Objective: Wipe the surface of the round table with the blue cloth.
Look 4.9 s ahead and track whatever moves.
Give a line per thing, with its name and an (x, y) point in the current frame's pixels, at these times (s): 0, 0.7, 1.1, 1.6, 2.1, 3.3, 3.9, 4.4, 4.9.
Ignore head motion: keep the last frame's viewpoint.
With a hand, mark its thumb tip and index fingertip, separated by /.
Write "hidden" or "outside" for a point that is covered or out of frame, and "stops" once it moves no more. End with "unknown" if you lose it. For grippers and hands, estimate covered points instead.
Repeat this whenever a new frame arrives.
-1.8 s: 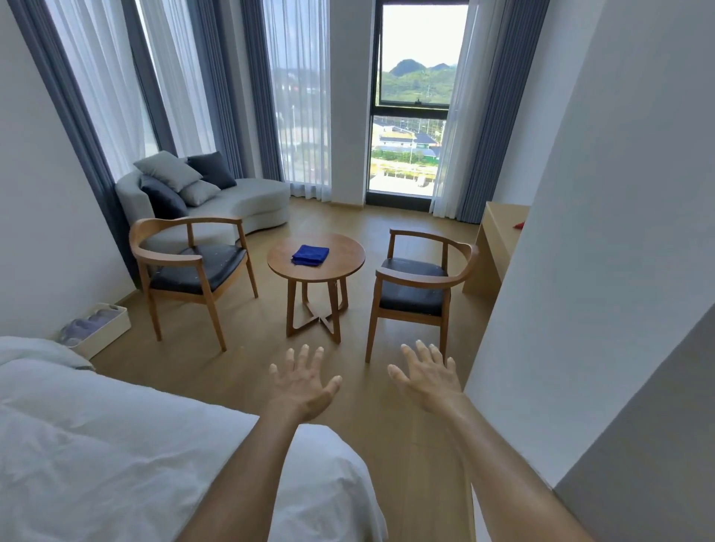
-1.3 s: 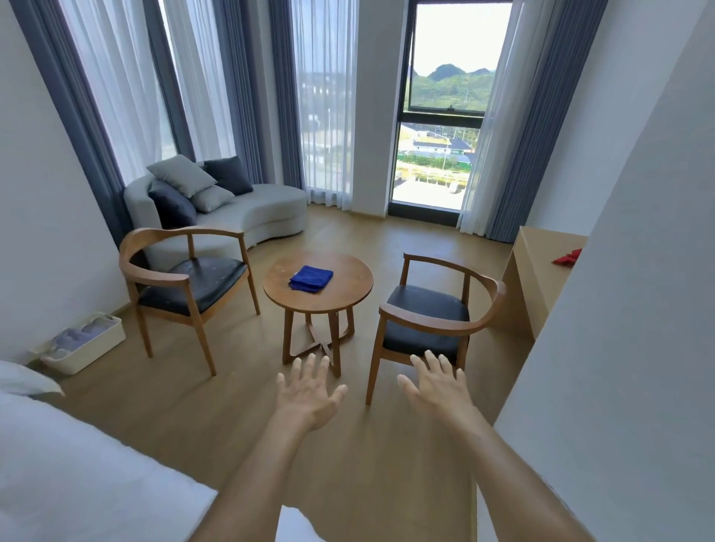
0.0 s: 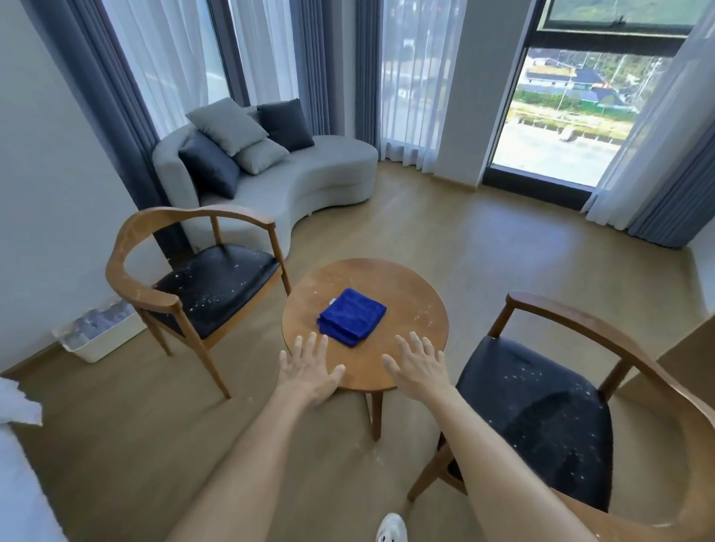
blue cloth: (352, 316) (352, 316) (352, 316) (351, 326) (360, 300) (357, 330) (430, 380) (366, 337) (422, 327)
left hand: (342, 361)/(323, 330) (347, 292)/(341, 275) (347, 291)/(350, 280) (350, 294)/(358, 291) (353, 272)/(358, 273) (344, 298)/(349, 296) (354, 311)/(358, 305) stops
right hand: (385, 353)/(398, 333) (374, 293)/(386, 292) (368, 296)/(380, 295) (380, 306)/(381, 301) (387, 290)/(384, 286) (346, 312)/(361, 304) (432, 361)/(448, 359) (356, 321)/(366, 310) (414, 309)/(432, 309)

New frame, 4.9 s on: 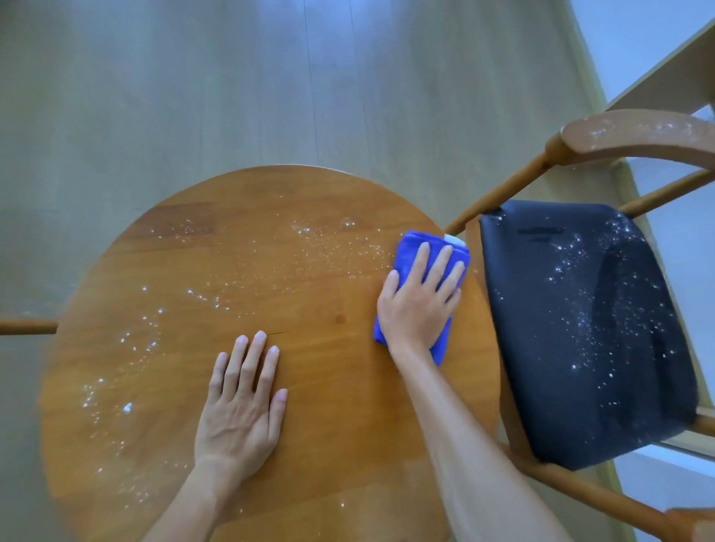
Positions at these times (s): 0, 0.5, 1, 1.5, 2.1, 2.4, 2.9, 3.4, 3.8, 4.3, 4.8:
blue cloth: (422, 295) (438, 282) (270, 288) (273, 273) (256, 276) (325, 311) (105, 311) (270, 241) (187, 225) (373, 243) (344, 242)
left hand: (279, 388)/(269, 344) (279, 385)/(269, 345) (277, 385)/(267, 351) (274, 383)/(271, 354) (294, 260)/(268, 216) (350, 302)/(344, 260) (109, 288)/(76, 253) (290, 240)/(286, 197) (211, 210)/(185, 175) (324, 222)/(317, 188) (243, 288)/(225, 255)
right hand: (396, 276)/(428, 252) (416, 274)/(434, 244) (252, 309)/(234, 268) (239, 275)/(263, 225) (358, 296)/(364, 263) (371, 290)/(375, 263) (368, 292)/(375, 264) (370, 291)/(375, 262) (366, 290)/(374, 262) (385, 262)/(402, 235) (313, 251)/(305, 218)

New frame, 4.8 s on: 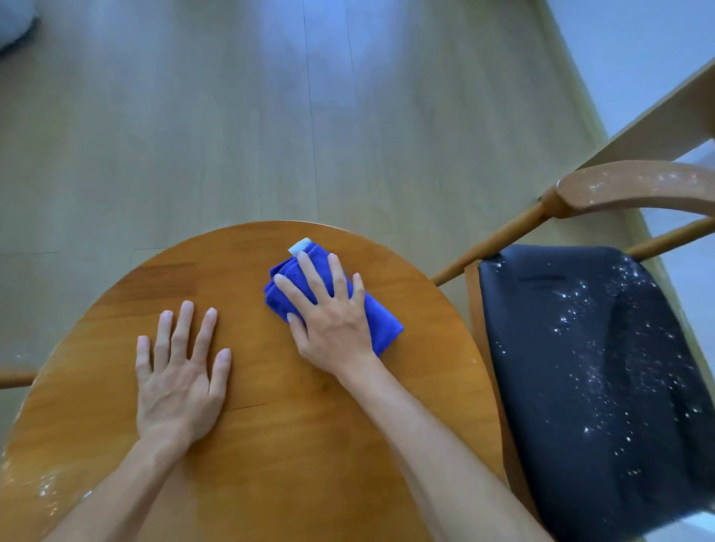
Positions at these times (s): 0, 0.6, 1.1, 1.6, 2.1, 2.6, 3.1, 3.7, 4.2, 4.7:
blue cloth: (331, 302) (325, 415) (411, 400) (246, 469) (215, 443) (18, 455) (115, 488) (278, 534) outside outside
left hand: (223, 353)/(207, 316) (223, 352)/(205, 312) (222, 352)/(207, 310) (274, 456)/(260, 396) (253, 462)/(255, 403) (59, 449)/(51, 403) (141, 504)/(155, 461) outside/(329, 540) outside/(236, 522) outside/(107, 499)
right hand: (298, 312)/(290, 277) (279, 413)/(293, 359) (373, 374)/(401, 341) (338, 448)/(345, 402) (340, 444)/(349, 401) (340, 441)/(350, 398) (338, 446)/(350, 401) (340, 445)/(349, 402) (335, 451)/(337, 401) outside/(209, 515)

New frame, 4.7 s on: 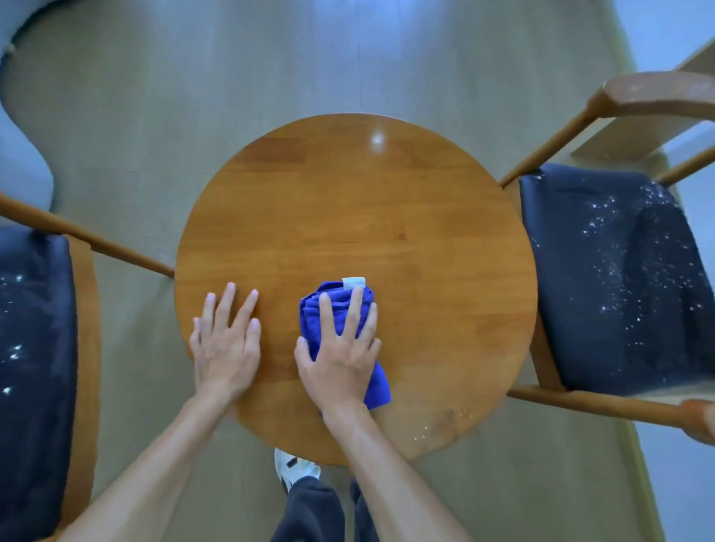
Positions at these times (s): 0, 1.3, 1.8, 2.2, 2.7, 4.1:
blue cloth: (343, 344) (523, 333) (470, 382) (344, 314) (430, 266) (277, 250)
left hand: (251, 320)/(249, 291) (264, 325)/(248, 294) (265, 324)/(248, 296) (260, 327)/(244, 294) (262, 328)/(247, 292) (306, 248)/(286, 211)
right hand: (303, 344)/(323, 305) (501, 310)/(521, 292) (447, 391)/(448, 362) (316, 310)/(323, 275) (407, 248)/(431, 225) (404, 267)/(412, 243)

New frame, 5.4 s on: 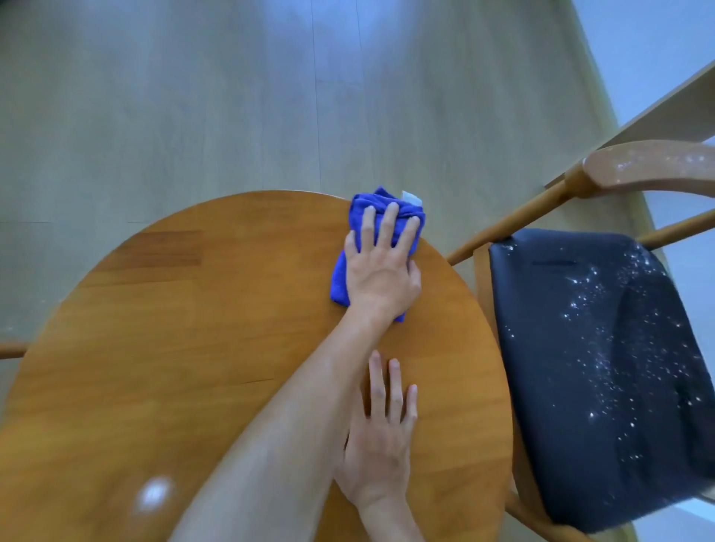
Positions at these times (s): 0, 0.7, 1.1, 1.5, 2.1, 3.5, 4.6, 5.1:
blue cloth: (378, 255) (58, 391) (312, 316) (20, 467) (317, 421) (389, 453) outside (286, 535)
left hand: (408, 264)/(410, 222) (95, 370)/(62, 335) (332, 329)/(340, 286) (58, 450)/(38, 407) (252, 438)/(244, 378) (132, 471)/(121, 419) (132, 469)/(117, 418) (134, 463)/(118, 419)
right hand: (334, 417)/(351, 373) (336, 408)/(354, 365) (343, 406)/(360, 365) (339, 408)/(355, 365) (316, 413)/(346, 356) (365, 448)/(370, 399) outside/(264, 541) outside/(258, 506)

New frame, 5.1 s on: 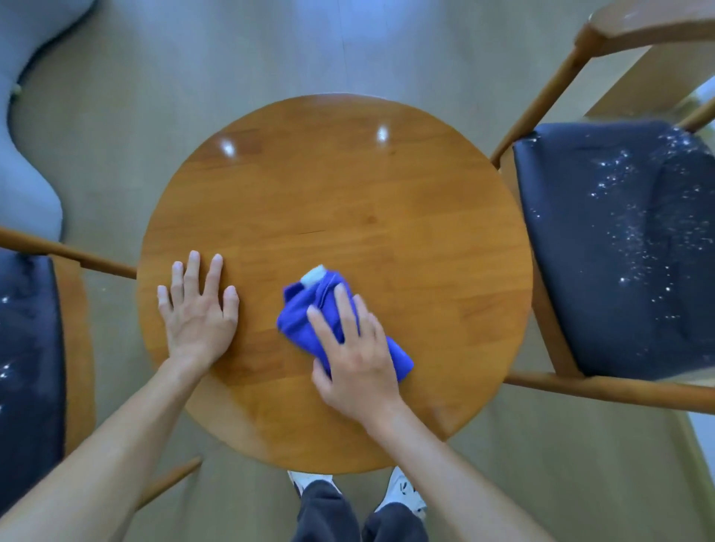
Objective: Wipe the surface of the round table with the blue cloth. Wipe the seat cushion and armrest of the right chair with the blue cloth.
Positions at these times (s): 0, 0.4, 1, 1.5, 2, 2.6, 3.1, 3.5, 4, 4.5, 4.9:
blue cloth: (341, 330) (482, 363) (251, 413) (250, 400) hidden hidden hidden hidden hidden hidden hidden
left hand: (228, 288)/(214, 260) (235, 308)/(225, 278) (189, 366)/(189, 368) (184, 402)/(210, 357) unknown
right hand: (324, 354)/(319, 308) (456, 361)/(479, 330) (295, 416)/(294, 384) (235, 472)/(258, 406) unknown

